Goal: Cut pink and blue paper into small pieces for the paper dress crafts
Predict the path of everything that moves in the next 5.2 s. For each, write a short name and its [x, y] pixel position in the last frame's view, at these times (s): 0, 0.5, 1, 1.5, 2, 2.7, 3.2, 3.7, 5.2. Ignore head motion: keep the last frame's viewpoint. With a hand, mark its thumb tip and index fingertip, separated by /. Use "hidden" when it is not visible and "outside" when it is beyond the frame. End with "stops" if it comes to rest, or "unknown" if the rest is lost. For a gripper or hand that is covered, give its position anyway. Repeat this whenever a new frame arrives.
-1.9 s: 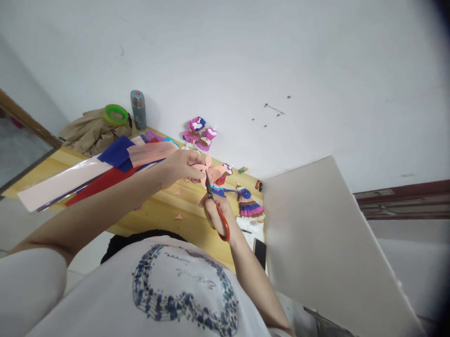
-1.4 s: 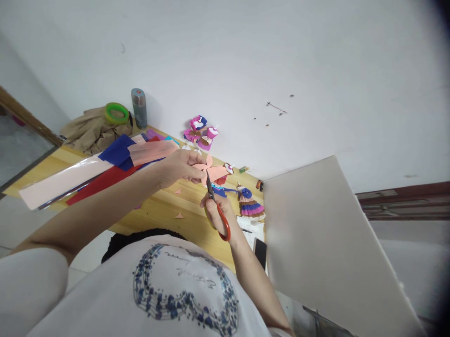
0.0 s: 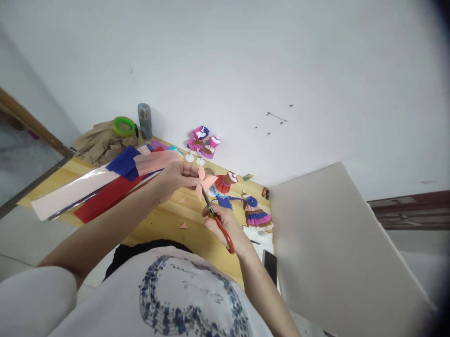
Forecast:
scissors with red and yellow handles: [214, 216] [211, 212] [218, 210] [223, 210] [220, 212] [224, 214] [223, 214] [229, 210] [230, 211]
small pink paper cutout: [205, 181] [209, 174] [224, 178] [227, 180] [226, 182] [228, 185] [232, 185] [240, 185] [238, 187]
left hand: [206, 182]/[203, 183] [211, 174]/[205, 177] [220, 180]/[213, 181] [224, 185]/[216, 184] [229, 185]/[215, 186] [228, 186]/[217, 190] [234, 187]/[220, 194] [242, 187]/[230, 197] [234, 182]/[236, 176]
right hand: [202, 219]/[206, 223] [203, 212]/[200, 216] [208, 209]/[205, 212] [213, 210]/[210, 214] [209, 211]/[209, 214] [214, 213]/[211, 213] [214, 212]/[210, 210] [220, 209]/[216, 205] [223, 207]/[211, 201]

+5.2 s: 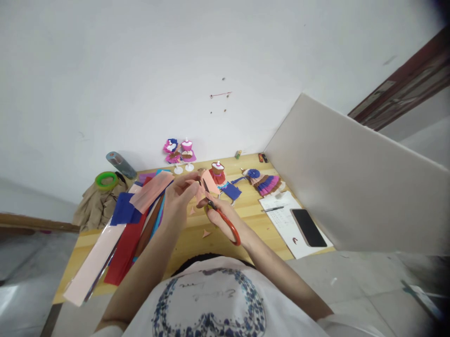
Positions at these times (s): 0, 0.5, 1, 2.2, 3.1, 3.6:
left hand: [199, 184]/[200, 176] [207, 188]/[202, 187] [207, 193]/[202, 194] [204, 191]/[200, 199] [209, 194]/[204, 200] [208, 192]/[205, 200]
right hand: [204, 210]/[197, 208] [207, 211]/[201, 209] [205, 211]/[199, 210] [203, 214]/[204, 216] [209, 220]/[210, 220] [206, 215]/[203, 213]

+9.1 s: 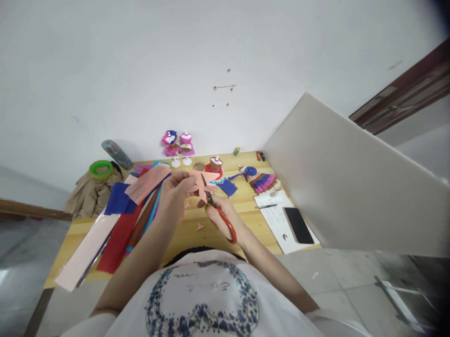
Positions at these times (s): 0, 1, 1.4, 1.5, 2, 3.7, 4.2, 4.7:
small pink paper cutout: [202, 182] [204, 183] [204, 183] [204, 183] [206, 185] hidden [206, 192] [206, 192]
left hand: [199, 178]/[195, 187] [202, 183]/[200, 195] stops

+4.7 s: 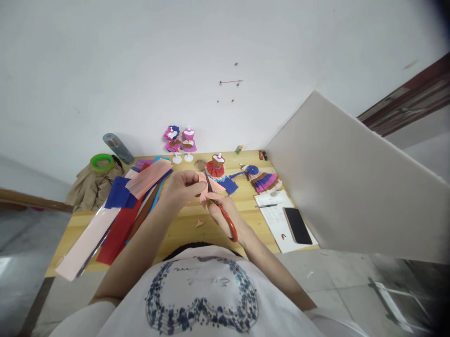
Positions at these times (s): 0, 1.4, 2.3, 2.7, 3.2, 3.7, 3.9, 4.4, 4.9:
scissors with red and yellow handles: [216, 202] [215, 203] [215, 203] [214, 204] [214, 205] [233, 194] [237, 179] [215, 181] [218, 180]
small pink paper cutout: [209, 188] [207, 193] [205, 193] [204, 193] [204, 194] [189, 185] [195, 196] [197, 203] [200, 204]
right hand: [206, 206]/[205, 210] [206, 208]/[204, 213] [204, 206]/[201, 213] [205, 210]/[201, 213] [206, 210]/[203, 211] [218, 195]/[220, 193] [217, 187]/[220, 175] [195, 196]/[199, 178] [198, 192]/[203, 181]

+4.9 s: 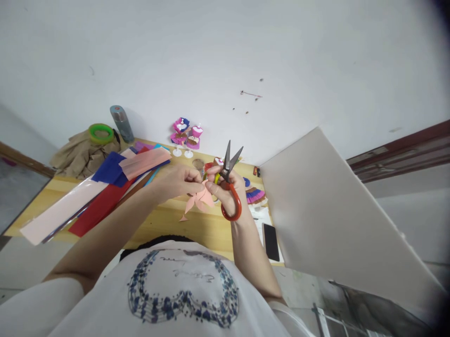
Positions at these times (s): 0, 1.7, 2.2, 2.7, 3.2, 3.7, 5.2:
scissors with red and yellow handles: [224, 179] [210, 208] [201, 205] [199, 201] stops
small pink paper cutout: [201, 197] [196, 182] [192, 182] [193, 187] [195, 188] hidden [197, 188]
left hand: [202, 188]/[196, 195] [198, 173]/[190, 180] [193, 174]/[190, 181] [195, 177]/[190, 185] [195, 178]/[190, 185] unknown
right hand: [203, 185]/[209, 176] [205, 212]/[198, 213] [196, 206]/[192, 211] [192, 196]/[190, 207] [193, 196]/[190, 207] [194, 196]/[193, 208] [199, 197]/[194, 208]

